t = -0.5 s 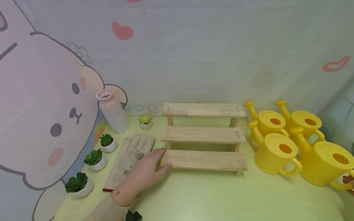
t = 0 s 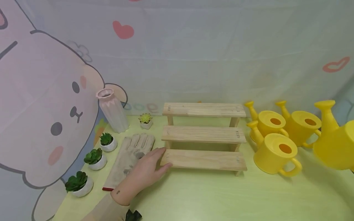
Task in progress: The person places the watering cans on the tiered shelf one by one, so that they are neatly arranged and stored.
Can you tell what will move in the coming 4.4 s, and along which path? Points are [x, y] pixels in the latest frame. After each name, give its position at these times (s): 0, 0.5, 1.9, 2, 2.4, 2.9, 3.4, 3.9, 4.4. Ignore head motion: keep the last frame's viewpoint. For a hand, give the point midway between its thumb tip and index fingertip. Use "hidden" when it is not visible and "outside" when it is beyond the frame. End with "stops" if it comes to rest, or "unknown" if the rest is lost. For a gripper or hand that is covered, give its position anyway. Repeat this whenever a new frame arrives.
yellow watering can: hidden [288, 108] [182, 94] [180, 93] stops

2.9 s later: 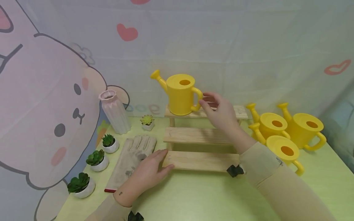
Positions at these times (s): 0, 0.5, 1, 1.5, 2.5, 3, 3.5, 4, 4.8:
yellow watering can: [281, 151] [281, 151] [281, 151] [281, 151] [279, 157] [279, 157] [281, 156] [291, 134] [265, 97]
right hand: [198, 99] [227, 110] [262, 130] [287, 148] [287, 162] [287, 165] [289, 165] [299, 148] [272, 111]

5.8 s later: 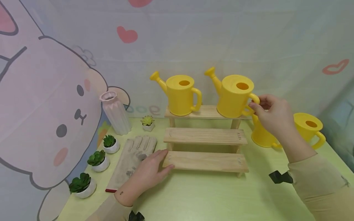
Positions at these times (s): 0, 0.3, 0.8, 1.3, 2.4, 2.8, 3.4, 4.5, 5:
yellow watering can: [306, 128] [306, 128] [306, 128] [306, 128] [306, 128] [306, 128] [306, 128] [312, 128] [324, 110]
right hand: [245, 103] [244, 101] [244, 99] [249, 101] [315, 125] [313, 131] [310, 134] [310, 139] [316, 125]

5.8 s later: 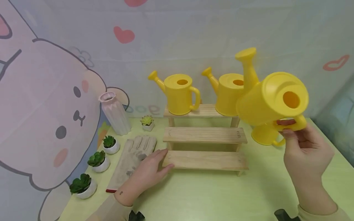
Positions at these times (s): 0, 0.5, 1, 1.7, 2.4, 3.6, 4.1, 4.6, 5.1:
yellow watering can: [272, 99] [217, 110] [183, 120] [178, 126] stops
right hand: [276, 123] [227, 129] [195, 133] [190, 135] [190, 134] [250, 116] [271, 115] [274, 122] [276, 129]

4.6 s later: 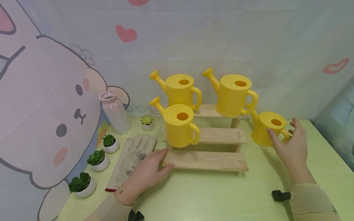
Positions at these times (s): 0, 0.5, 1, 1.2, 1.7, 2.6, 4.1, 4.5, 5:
yellow watering can: [268, 128] [268, 128] [269, 129] [269, 129] [269, 129] [293, 106] [239, 120] [237, 123] [236, 125]
right hand: [274, 123] [276, 130] [275, 134] [275, 136] [275, 137] [293, 121] [247, 133] [246, 134] [243, 135]

